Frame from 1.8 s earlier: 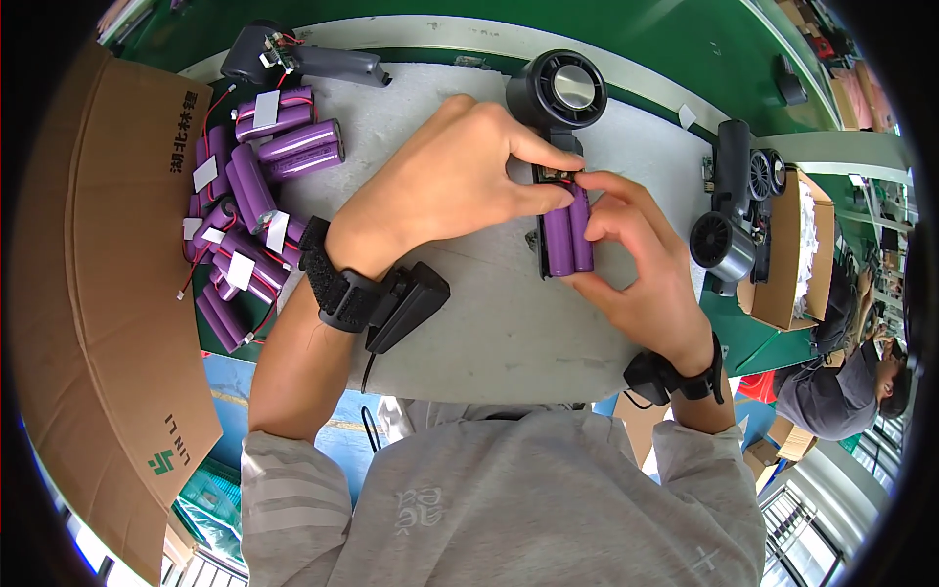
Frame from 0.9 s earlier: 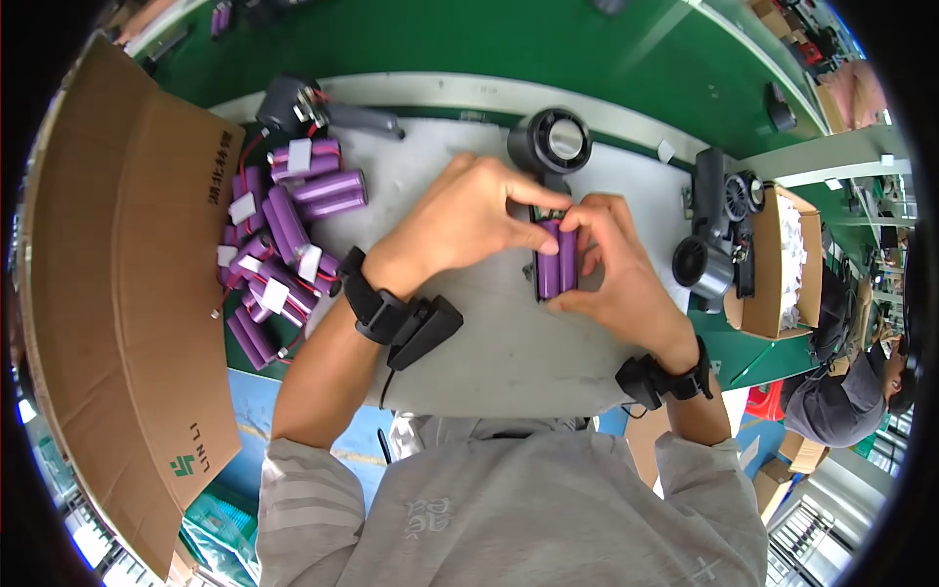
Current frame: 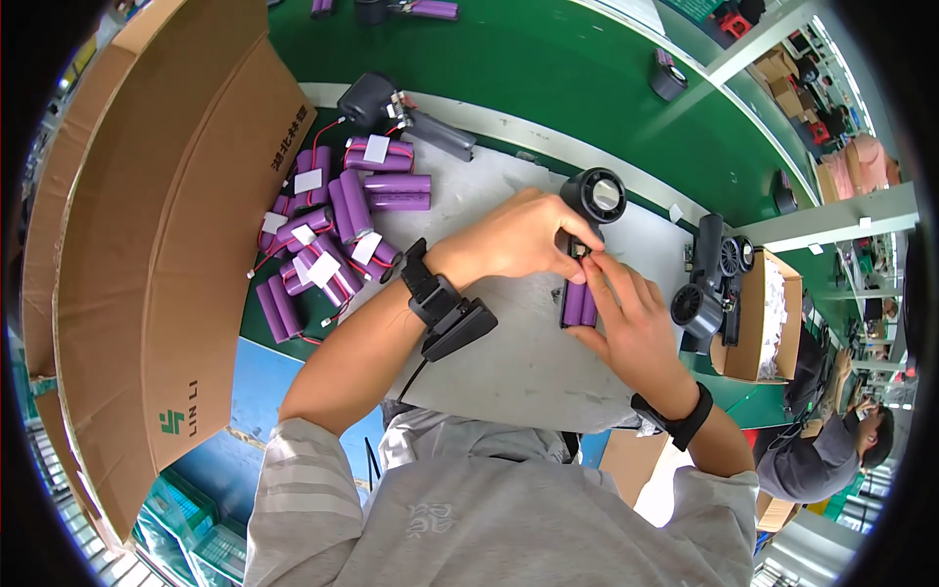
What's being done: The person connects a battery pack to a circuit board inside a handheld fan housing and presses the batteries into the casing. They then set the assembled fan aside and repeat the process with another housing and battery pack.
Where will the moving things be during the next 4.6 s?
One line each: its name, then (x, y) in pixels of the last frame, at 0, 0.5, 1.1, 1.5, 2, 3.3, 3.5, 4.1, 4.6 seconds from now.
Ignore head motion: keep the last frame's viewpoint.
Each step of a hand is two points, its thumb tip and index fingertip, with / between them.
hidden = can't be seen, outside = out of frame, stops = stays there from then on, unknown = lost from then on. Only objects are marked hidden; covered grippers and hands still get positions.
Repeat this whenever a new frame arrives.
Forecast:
black handheld fan housing: (587, 225) (564, 79) stops
purple battery pack: (581, 301) (568, 113) stops
black handheld fan housing: (406, 119) (406, 119) (579, 156) (590, 280) (568, 317) (604, 275) (610, 268) stops
purple battery pack: (351, 205) (351, 205) (351, 205) (351, 205) (353, 208) (663, 277) (646, 276) (618, 302) (620, 300)
left hand: (574, 276)/(596, 247) (561, 215)/(562, 189) (547, 213)/(539, 211) (570, 280)/(555, 259) (541, 300)/(534, 272) (593, 283)/(590, 262) (607, 274)/(605, 256) (609, 271)/(617, 260) (621, 264)/(623, 256)
right hand: (576, 332)/(585, 263) (531, 155)/(548, 105) (570, 190)/(591, 178) (547, 373)/(560, 364) (308, 254)/(294, 210) (621, 282)/(630, 262) (621, 269)/(637, 252) (622, 282)/(631, 259) (611, 279)/(628, 263)

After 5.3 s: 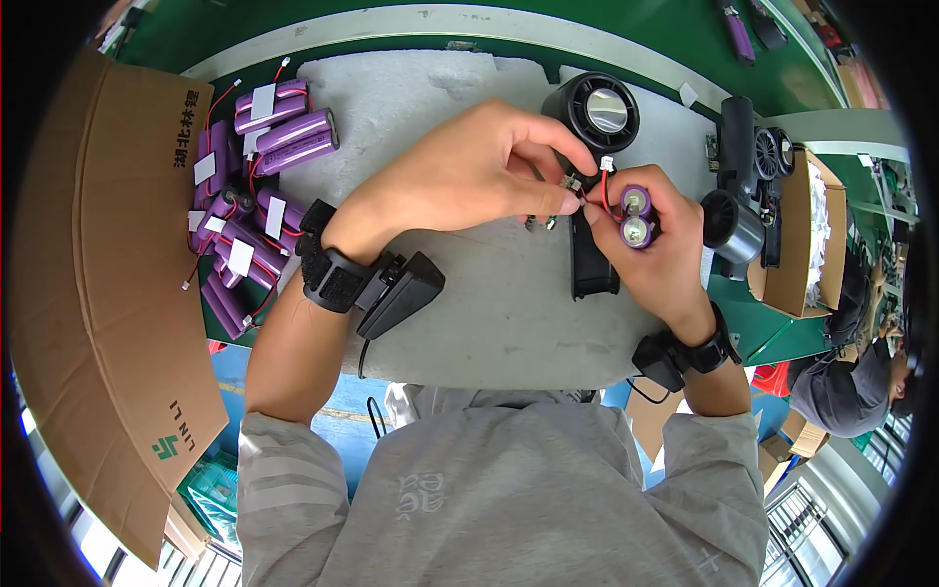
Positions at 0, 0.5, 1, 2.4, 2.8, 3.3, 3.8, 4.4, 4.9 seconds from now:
black handheld fan housing: (591, 181) (588, 183) (585, 187) (575, 191) (572, 190) (580, 190) (605, 189) (615, 182) (614, 180)
purple battery pack: (635, 219) (628, 224) (628, 226) (615, 243) (617, 239) (617, 248) (635, 239) (643, 228) (655, 209)
left hand: (579, 199)/(584, 182) (578, 199)/(582, 186) (569, 194)/(578, 182) (527, 232)/(549, 218) (528, 232)/(551, 219) (529, 222)/(558, 213) (583, 238)/(606, 214) (593, 221)/(634, 172) (586, 213)/(593, 167)
right hand: (590, 210)/(608, 194) (582, 220)/(605, 208) (578, 217)/(600, 201) (571, 238)/(584, 221) (568, 236)/(585, 221) (579, 248)/(594, 232) (603, 243)/(615, 218) (605, 216)/(621, 180) (619, 199)/(629, 173)

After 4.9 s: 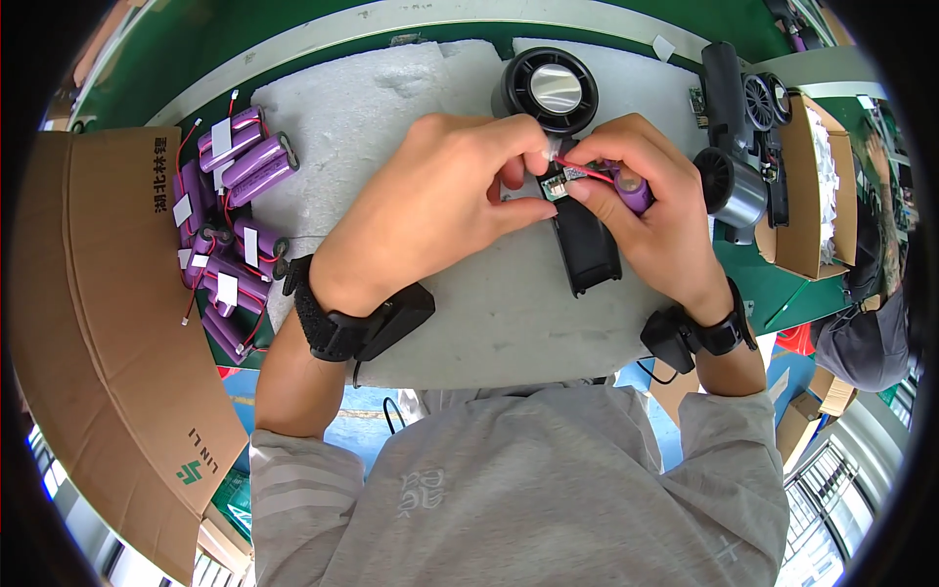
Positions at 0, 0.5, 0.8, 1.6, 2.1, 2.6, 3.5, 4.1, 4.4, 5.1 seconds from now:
black handheld fan housing: (566, 169) (562, 164) (558, 165) (547, 172) (543, 173) (563, 165) (561, 154) (548, 160) (558, 142) (618, 104)
purple battery pack: (632, 188) (630, 185) (621, 196) (617, 203) (610, 208) (635, 191) (635, 246) (647, 196) hidden hidden
left hand: (541, 210)/(536, 160) (539, 203)/(514, 165) (529, 199)/(523, 162) (520, 209)/(518, 175) (523, 203)/(521, 175) (538, 185)/(564, 173) (547, 181)/(567, 154) (548, 174)/(554, 161) (553, 155)/(562, 147) (613, 130)/(623, 104)
right hand: (577, 188)/(582, 157) (574, 186)/(583, 158) (566, 188)/(578, 161) (562, 193)/(574, 171) (556, 197)/(567, 174) (583, 176)/(598, 156) (605, 175)/(596, 228) (600, 161)/(598, 182) (590, 175)/(600, 185) (657, 146)/(660, 141)

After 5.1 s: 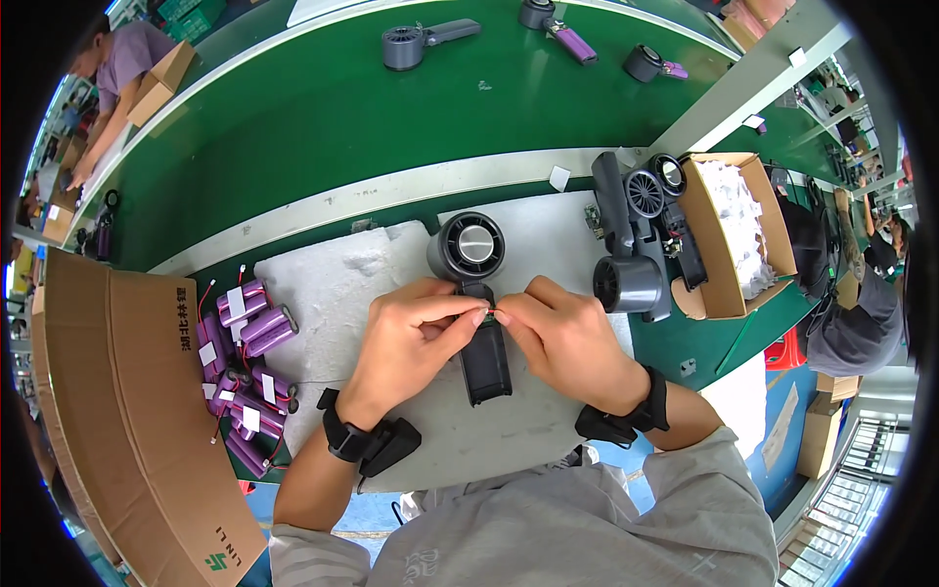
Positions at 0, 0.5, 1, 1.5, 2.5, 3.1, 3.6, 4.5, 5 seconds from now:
left hand: (475, 319)/(480, 300) (473, 329)/(480, 302) (471, 331)/(483, 304) (472, 332)/(486, 307) (467, 331)/(479, 311) (463, 327)/(478, 304) (456, 342)/(474, 314) (461, 338)/(477, 313) (454, 346)/(476, 319)
right hand: (505, 318)/(507, 314) (502, 330)/(512, 343) (488, 331)/(503, 348) (492, 338)/(500, 344) (485, 344)/(489, 343) (482, 342)/(483, 334) stops

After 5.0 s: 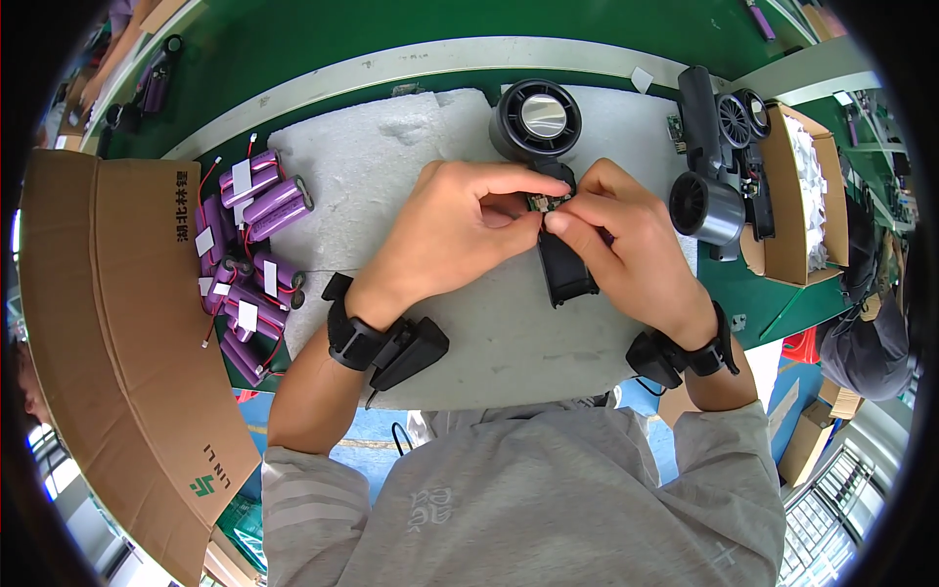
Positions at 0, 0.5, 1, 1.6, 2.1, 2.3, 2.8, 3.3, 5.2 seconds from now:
black handheld fan housing: (550, 183) (537, 199) (564, 171) (539, 180) (504, 148) (475, 132) (433, 171) (457, 206) (470, 211)
purple battery pack: hidden (598, 235) (597, 225) (617, 234) (591, 219) (591, 219) (591, 219) (591, 219) (541, 243)
black handheld fan housing: hidden hidden outside outside outside outside outside (633, 194) (645, 178)
left hand: (523, 223)/(558, 189) (522, 234)/(549, 204) (541, 208)/(575, 180) (509, 217)/(553, 183) (478, 185)/(514, 149) (460, 176)/(491, 138) (428, 209)/(454, 176) (447, 244)/(477, 209) (458, 238)/(482, 209)
right hand: (555, 228)/(564, 214) (547, 228)/(552, 184) (569, 208)/(576, 167) (605, 255)/(585, 192) outside outside outside (632, 259)/(611, 196) (559, 263)/(564, 267)

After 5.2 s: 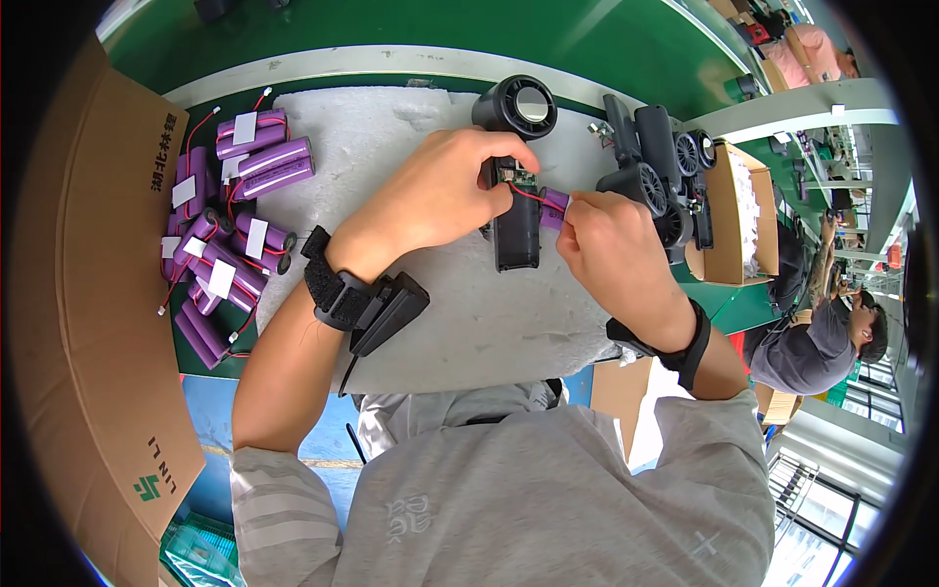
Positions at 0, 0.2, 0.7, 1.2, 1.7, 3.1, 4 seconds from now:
black handheld fan housing: (515, 169) (510, 170) (505, 174) (505, 173) (492, 167) (499, 170) (510, 152)
purple battery pack: (558, 210) (553, 211) (561, 222) (561, 222) (553, 245) (514, 236) (519, 212)
left hand: (501, 190)/(523, 170) (496, 195)/(518, 172) (497, 205)/(514, 177) (492, 199)/(515, 174) (481, 195)/(502, 171) (491, 190)/(512, 168) (494, 169)/(531, 150)
right hand: (575, 226)/(582, 227) (578, 222)/(582, 221) (780, 187)/(777, 181) (574, 248)/(560, 183) (556, 262)/(527, 175) (517, 275)/(511, 200) (528, 259)/(518, 200)

